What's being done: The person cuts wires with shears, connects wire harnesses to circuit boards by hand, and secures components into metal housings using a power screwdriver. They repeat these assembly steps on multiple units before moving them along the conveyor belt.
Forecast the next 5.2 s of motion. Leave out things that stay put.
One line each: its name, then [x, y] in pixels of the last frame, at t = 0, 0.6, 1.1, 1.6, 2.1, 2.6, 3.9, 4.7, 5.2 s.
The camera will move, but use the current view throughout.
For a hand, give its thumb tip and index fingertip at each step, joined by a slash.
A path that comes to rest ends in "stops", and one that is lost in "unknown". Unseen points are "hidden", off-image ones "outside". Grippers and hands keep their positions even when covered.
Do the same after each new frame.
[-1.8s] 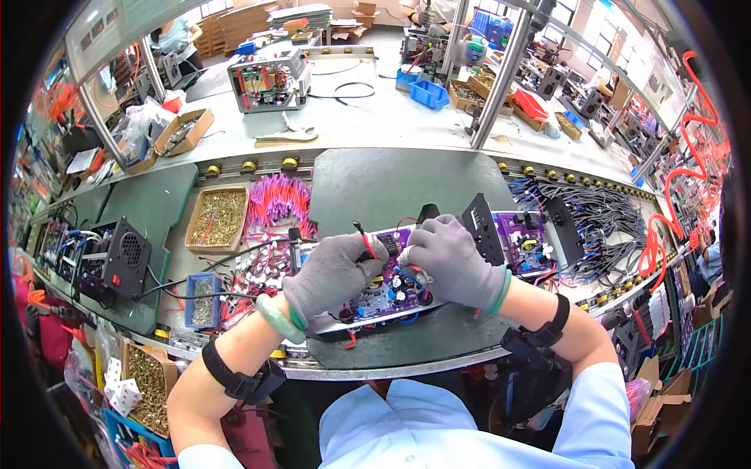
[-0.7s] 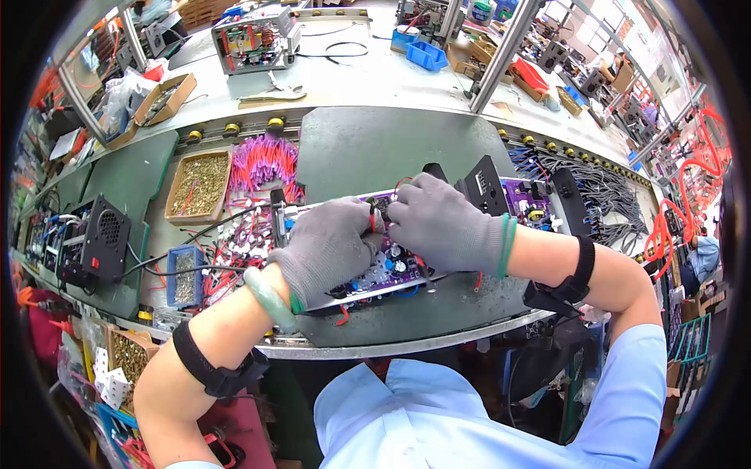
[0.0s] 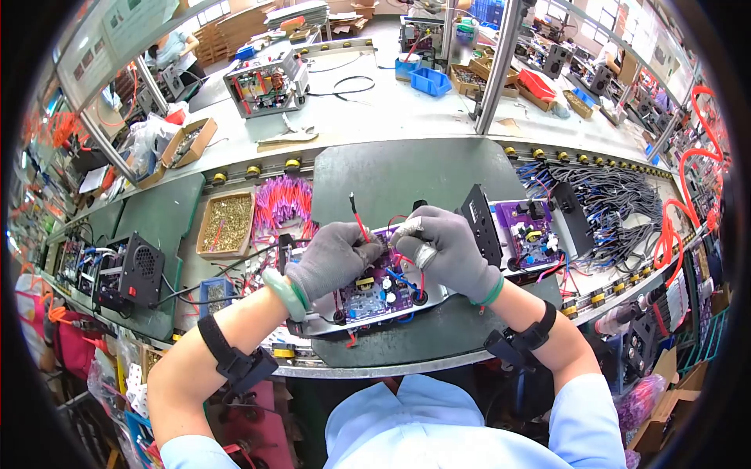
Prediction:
red wire with black tip: [360, 223] [367, 237] [358, 227] [379, 242] hidden hidden hidden hidden hidden
left hand: [378, 252]/[374, 250] [383, 259]/[380, 254] [382, 251]/[378, 251] [386, 262]/[388, 255] [416, 253]/[414, 243] [403, 234]/[394, 227] [401, 246]/[401, 233] [398, 237]/[392, 241] [404, 239]/[394, 239]
right hand: [401, 242]/[398, 237] [400, 243]/[404, 237] [400, 244]/[403, 237] [400, 245]/[405, 241] [428, 245]/[427, 231] [426, 229]/[419, 220] [435, 238]/[435, 212] [433, 240]/[435, 210] [431, 245]/[433, 209]

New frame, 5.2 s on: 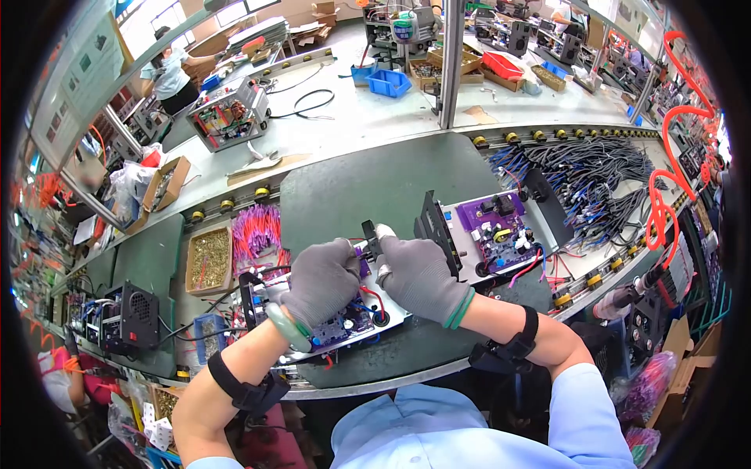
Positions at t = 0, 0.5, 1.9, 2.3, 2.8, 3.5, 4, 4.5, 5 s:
metal chassis with purple circuit board: [329, 305] [325, 303] [222, 319] stops
metal chassis with purple circuit board: [493, 234] [493, 234] [377, 271] [376, 270] [373, 275] stops
left hand: [356, 262]/[347, 263] [362, 266]/[358, 263] [315, 275]/[289, 238] [314, 275]/[292, 238] [314, 274]/[292, 235] [315, 272]/[303, 238] [314, 271]/[302, 238] [329, 272]/[318, 232] [396, 261]/[397, 254]
right hand: [383, 265]/[383, 227] [379, 271]/[384, 235] [405, 189]/[404, 195] [403, 204]/[397, 196] [419, 222]/[423, 223] [411, 228]/[406, 215] [412, 225]/[409, 218] [441, 307]/[421, 291] [420, 259]/[422, 259]

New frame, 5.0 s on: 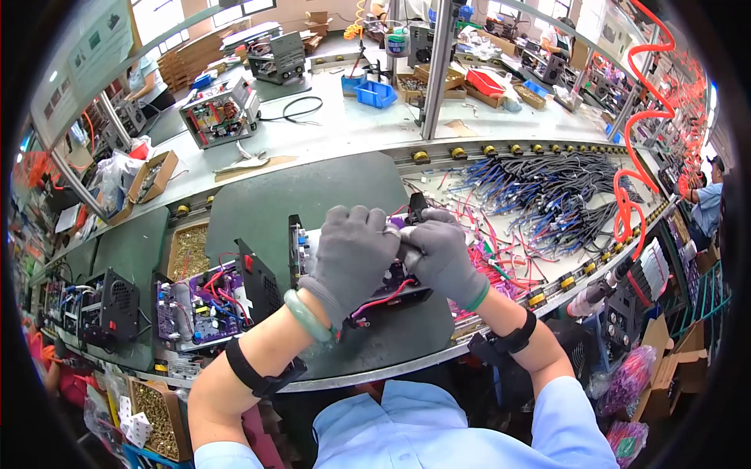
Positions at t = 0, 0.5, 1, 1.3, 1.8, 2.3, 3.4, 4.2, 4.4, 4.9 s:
left hand: [383, 246]/[384, 239] [385, 292]/[376, 270] [369, 315]/[358, 303] [370, 312]/[357, 300] [365, 313]/[357, 299] [364, 312]/[355, 300] [403, 278]/[426, 303] [309, 253]/[287, 232] [308, 254]/[289, 240] [310, 258]/[289, 257]
right hand: [404, 246]/[405, 246] [401, 245]/[400, 243] [399, 252]/[401, 248] [400, 251]/[401, 246] [396, 251]/[398, 246] [400, 257]/[396, 250] [426, 281]/[418, 269] [408, 250]/[406, 246] [414, 255]/[412, 249] [420, 256]/[407, 242]

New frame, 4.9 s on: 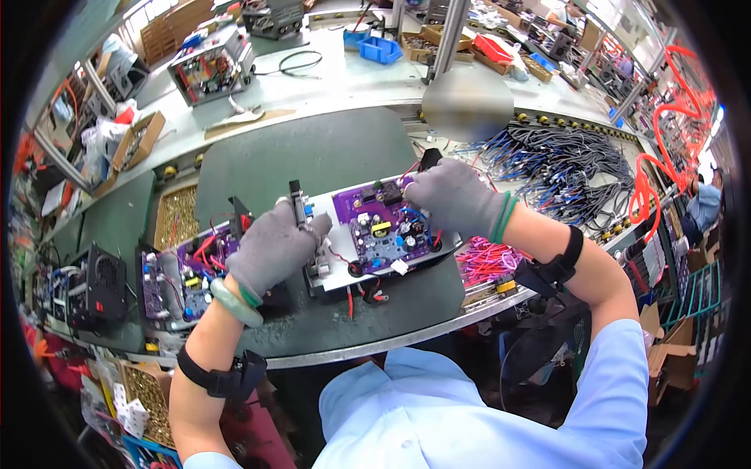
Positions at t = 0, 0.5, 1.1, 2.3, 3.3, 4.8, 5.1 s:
left hand: [318, 217]/[292, 216] [317, 215]/[289, 222] [323, 220]/[295, 218] [383, 296]/[384, 295] [338, 194]/[333, 196] [329, 238]/[330, 222] [308, 228]/[303, 204]
right hand: [437, 218]/[425, 202] [424, 202]/[425, 198] [421, 210]/[418, 203] [391, 240]/[384, 230] [343, 268]/[340, 254] [333, 246]/[330, 235] [324, 226]/[333, 226]

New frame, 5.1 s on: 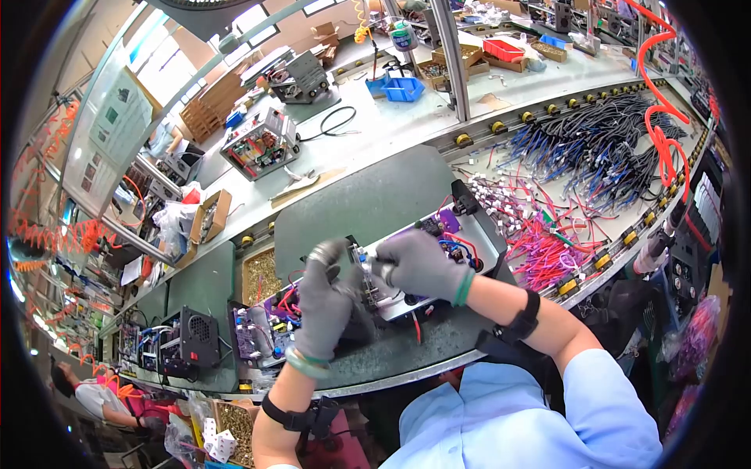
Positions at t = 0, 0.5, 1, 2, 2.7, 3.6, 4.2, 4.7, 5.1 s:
thin wire harness with white connectors: hidden hidden hidden hidden hidden hidden [498, 238] [517, 243] [447, 326]
left hand: [360, 273]/[353, 255] [363, 268]/[369, 266] [359, 266]/[352, 256] [360, 289]/[350, 276] [362, 292]/[353, 296] [427, 356]/[432, 336] [457, 343]/[460, 332] [476, 338]/[477, 322] [436, 307]/[443, 300]
right hand: [374, 269]/[382, 267] [387, 265]/[382, 263] [383, 263]/[383, 258] [373, 258]/[370, 260] [372, 272]/[374, 275] [546, 249]/[534, 235] [504, 241]/[506, 239] [526, 263]/[525, 268] [462, 347]/[464, 340]

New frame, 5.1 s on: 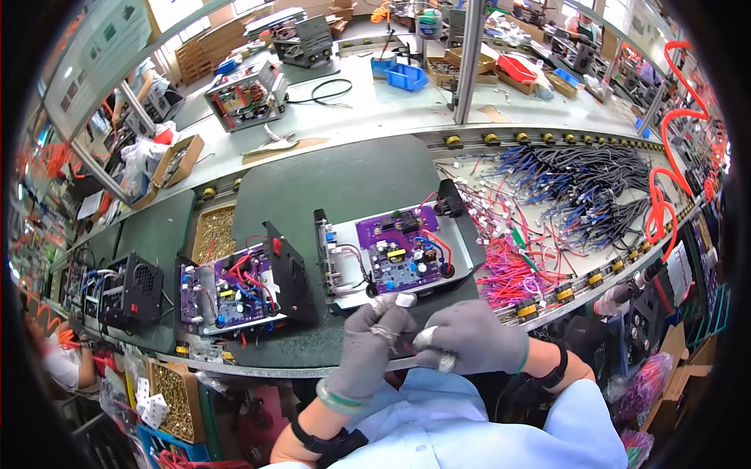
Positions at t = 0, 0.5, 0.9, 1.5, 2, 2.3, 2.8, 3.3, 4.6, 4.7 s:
thin wire harness with white connectors: [412, 328] [415, 215] [414, 213] [410, 215] [364, 232] [347, 235] [343, 220] [340, 220] [366, 225] [366, 225]
left hand: [404, 305]/[413, 300] [383, 235]/[375, 234] [384, 237]/[373, 236] [378, 230]/[354, 227] [334, 253]/[352, 223] [326, 248]/[339, 213] [338, 256]/[316, 239] [338, 253]/[317, 238] [337, 266]/[329, 241] [360, 279]/[357, 241]
right hand: [424, 353]/[428, 346] [447, 217]/[442, 212] [449, 216]/[444, 210] [447, 215]/[444, 210] [374, 248]/[369, 236] [341, 242]/[345, 235] [353, 231]/[351, 227] [350, 235]/[348, 230] [526, 249]/[527, 246] [532, 247]/[533, 245]

